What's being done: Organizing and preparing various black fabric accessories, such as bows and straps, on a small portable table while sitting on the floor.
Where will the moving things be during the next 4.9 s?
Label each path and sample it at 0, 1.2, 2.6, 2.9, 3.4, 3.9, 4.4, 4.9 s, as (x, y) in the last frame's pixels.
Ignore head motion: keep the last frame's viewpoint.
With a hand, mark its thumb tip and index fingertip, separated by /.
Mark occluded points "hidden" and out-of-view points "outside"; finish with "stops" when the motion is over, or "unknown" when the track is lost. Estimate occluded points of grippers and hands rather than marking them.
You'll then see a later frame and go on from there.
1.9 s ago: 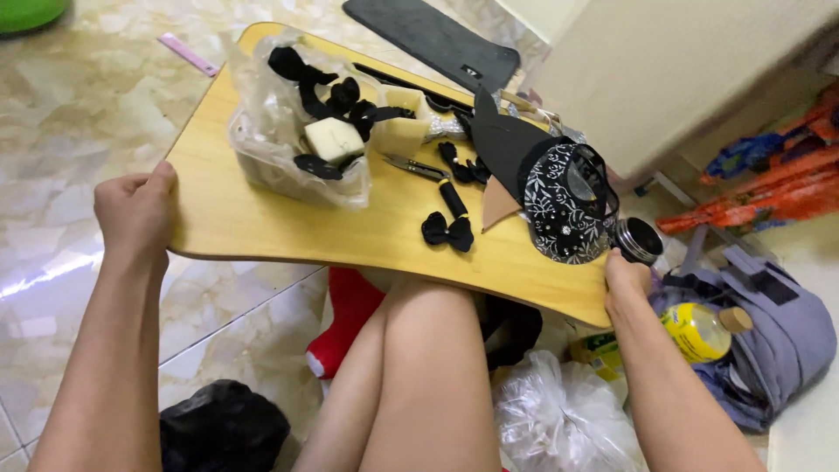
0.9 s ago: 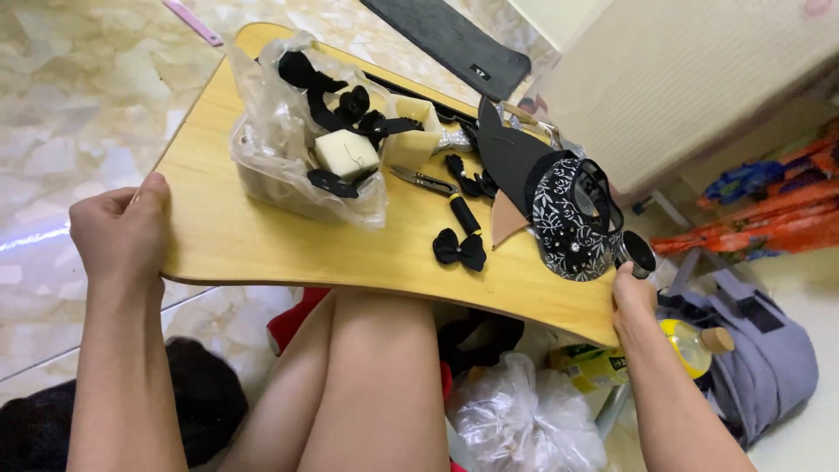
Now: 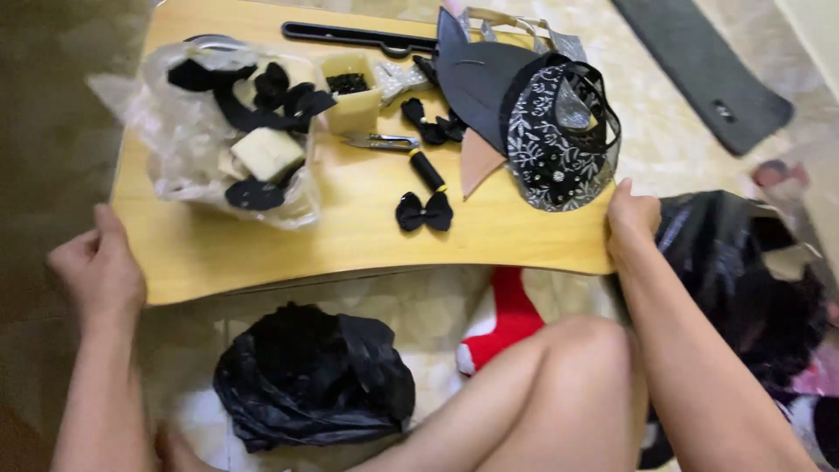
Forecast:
wooden lap table: (367, 151) (383, 136) stops
small black plastic bag of beads: (315, 378) (342, 345) (374, 271) (374, 271) (374, 271) (365, 271) (355, 281) (355, 281)
red dinosaur plush toy: (505, 321) (505, 321) (505, 321) (505, 321) (505, 321) (505, 321) (505, 321) (571, 382)
left hand: (102, 210)/(130, 252) (261, 288)/(253, 280) (295, 325)/(260, 303) (277, 335)/(261, 327) (279, 286)/(272, 278) (276, 217)/(271, 212) (357, 212)/(308, 172) (610, 284)/(612, 263)
right hand: (627, 182)/(628, 207) (384, 337)/(412, 279) (466, 258)/(485, 258) (474, 265)/(491, 266) (454, 265)/(488, 246) (456, 279)/(450, 249) (649, 208)/(655, 201) (609, 300)/(619, 308)

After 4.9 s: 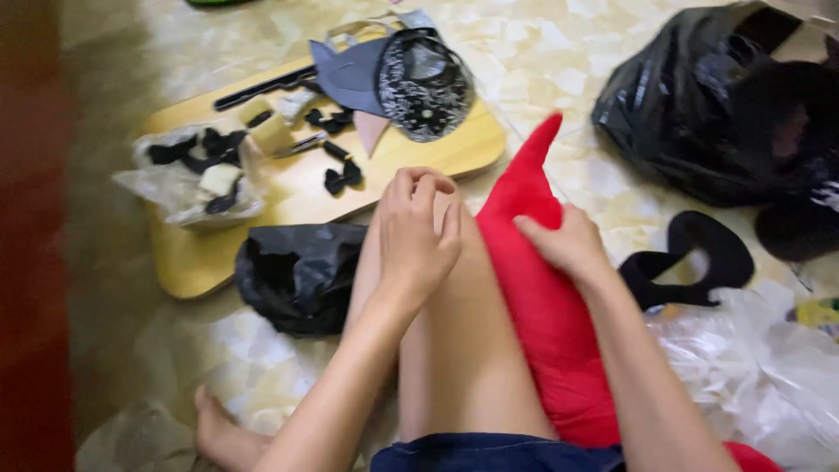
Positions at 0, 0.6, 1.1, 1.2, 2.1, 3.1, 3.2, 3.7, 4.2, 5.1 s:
red dinosaur plush toy: (551, 308) (523, 248) (576, 254) (572, 252) (574, 261) (577, 255) (584, 254) (578, 279) stops
knotted white plastic bag: (747, 374) (747, 374) (747, 374) (747, 374) (713, 232) (744, 282) stops
left hand: (457, 209)/(447, 193) (513, 173)/(499, 197) (486, 198)/(482, 195) (485, 198)/(481, 197) (665, 355)/(665, 347) (664, 338)/(661, 332) (678, 336)/(670, 327) (701, 272)/(676, 233) (695, 260)/(665, 220) (386, 195)/(391, 188)
right hand: (516, 223)/(544, 226) (506, 252)/(547, 215) (470, 256)/(484, 186) (473, 250)/(482, 190) (702, 248)/(715, 234) (706, 346)/(719, 349) (698, 337)/(721, 347) (705, 310)/(706, 315) (694, 301)/(696, 295) (569, 210)/(562, 210)

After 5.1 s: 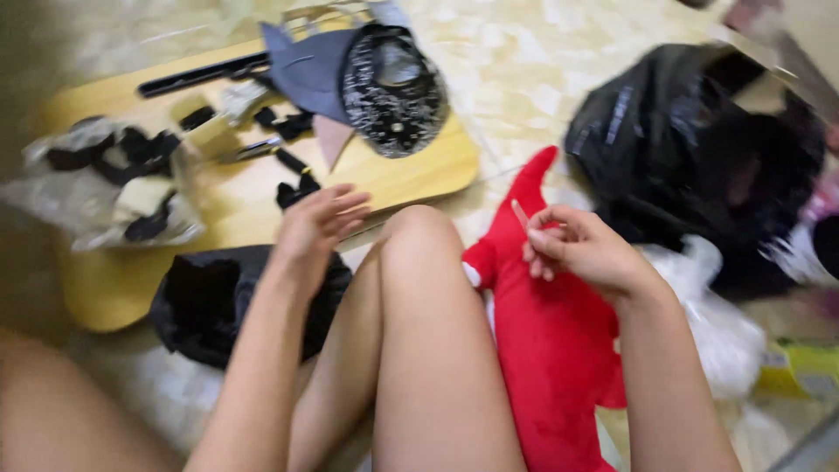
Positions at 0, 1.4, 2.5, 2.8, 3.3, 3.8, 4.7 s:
small black plastic bag of beads: (229, 308) (239, 287) (78, 186) (31, 181) (114, 189) (53, 221) (53, 221)
clear needle tube with red cap: (522, 216) (178, 161) stops
left hand: (340, 197)/(349, 188) (272, 351)/(217, 270) (126, 183)/(123, 143) (170, 193)/(119, 137) (122, 188)/(134, 208) (77, 216)/(94, 219) (38, 236)/(64, 262)
right hand: (534, 236)/(528, 234) (293, 291)/(280, 277) (270, 237)/(257, 209) (282, 237)/(266, 221) (295, 245)/(295, 231) (312, 225)/(315, 212) (467, 112)/(480, 141)

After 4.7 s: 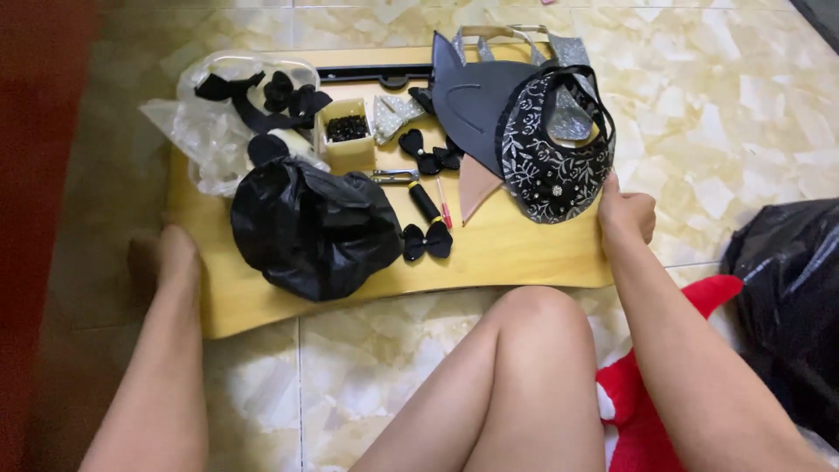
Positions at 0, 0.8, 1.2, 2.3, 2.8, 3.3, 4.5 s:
wooden lap table: (391, 186) (408, 189) (413, 192) (422, 179) (421, 189) (427, 192) (392, 235)
small black plastic bag of beads: (316, 229) (316, 229) (316, 229) (316, 229) (316, 229) (316, 229) (339, 274)
left hand: (166, 208)/(176, 238) (173, 203)/(178, 239) (176, 198)/(170, 233) (170, 177)/(164, 207) (168, 176)/(162, 209) (183, 190)/(179, 207) (351, 210)/(350, 206)
right hand: (612, 176)/(612, 206) (645, 172)/(661, 208) (654, 191)/(670, 227) (678, 194)/(674, 217) (645, 209)/(671, 246) (645, 208)/(666, 247) (352, 221)/(367, 204)

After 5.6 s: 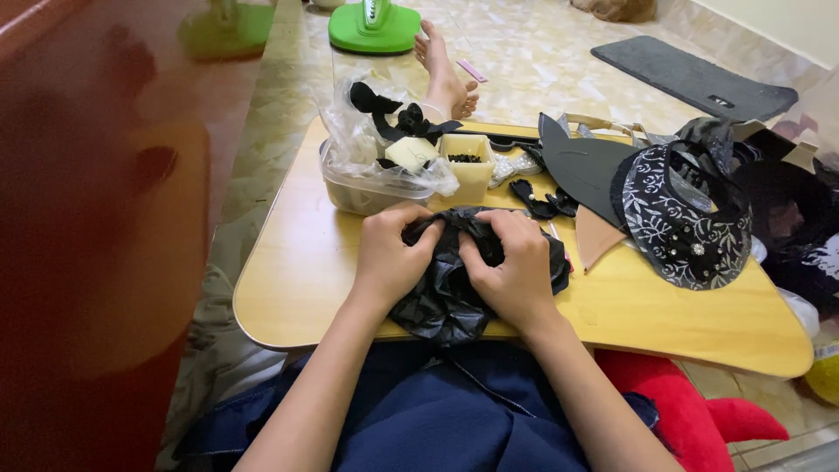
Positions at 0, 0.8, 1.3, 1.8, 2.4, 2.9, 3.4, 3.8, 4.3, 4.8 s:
small black plastic bag of beads: (450, 273) (451, 273) (421, 234) (410, 237) (389, 236) (400, 233) (397, 225) (404, 221) (409, 222) (406, 228)
left hand: (437, 225)/(440, 222) (446, 231)/(438, 223) (363, 195)/(361, 189) (361, 214)/(354, 171) (445, 254)/(437, 255) (408, 269)/(400, 221) (408, 232)/(407, 219) (404, 210)/(414, 181) (413, 233)/(412, 184) (358, 258)/(391, 197)
right hand: (460, 236)/(474, 222) (469, 231)/(478, 223) (468, 221)/(489, 201) (465, 234)/(455, 219) (490, 222)/(479, 213) (503, 219)/(494, 209) (457, 230)/(455, 215) (450, 228)/(445, 227) (458, 219)/(453, 219) (453, 234)/(457, 202)

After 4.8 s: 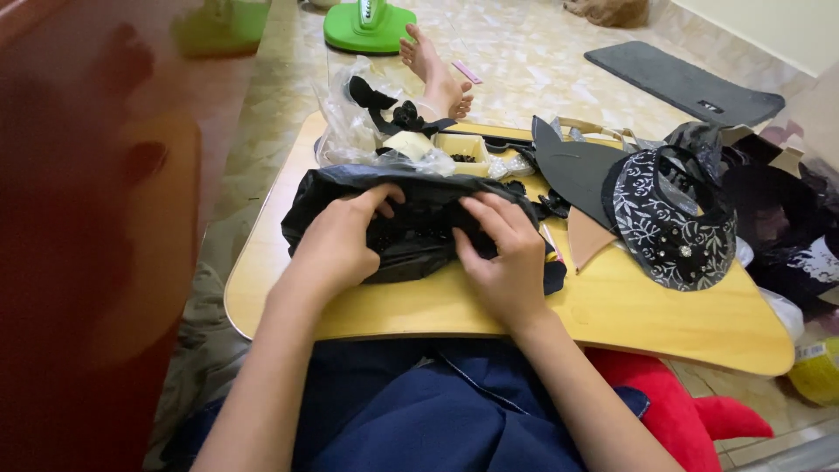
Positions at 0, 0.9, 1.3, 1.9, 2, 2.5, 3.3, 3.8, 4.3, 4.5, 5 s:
small black plastic bag of beads: (409, 223) (384, 213) (360, 198) (339, 207) stops
clear needle tube with red cap: (551, 241) (551, 241) (551, 241) (551, 241) (551, 241) (551, 241) hidden hidden (495, 244) (463, 252) (493, 268)
left hand: (361, 252)/(395, 192) (378, 243)/(375, 183) (361, 225)/(351, 181) (450, 227)/(449, 225) (487, 236)/(486, 234) (507, 261)/(485, 235) (554, 275)/(567, 273) (597, 258)/(595, 255) (488, 189)/(485, 186) (451, 199)/(449, 196) (467, 195)/(464, 197)
right hand: (456, 230)/(461, 198) (409, 259)/(425, 176) (394, 247)/(395, 166) (575, 224)/(574, 218) (580, 238)/(582, 230) (591, 239)/(606, 237) (605, 228)/(598, 222) (614, 228)/(609, 219) (542, 194)/(541, 189) (483, 222)/(477, 219) (481, 218)/(472, 219)

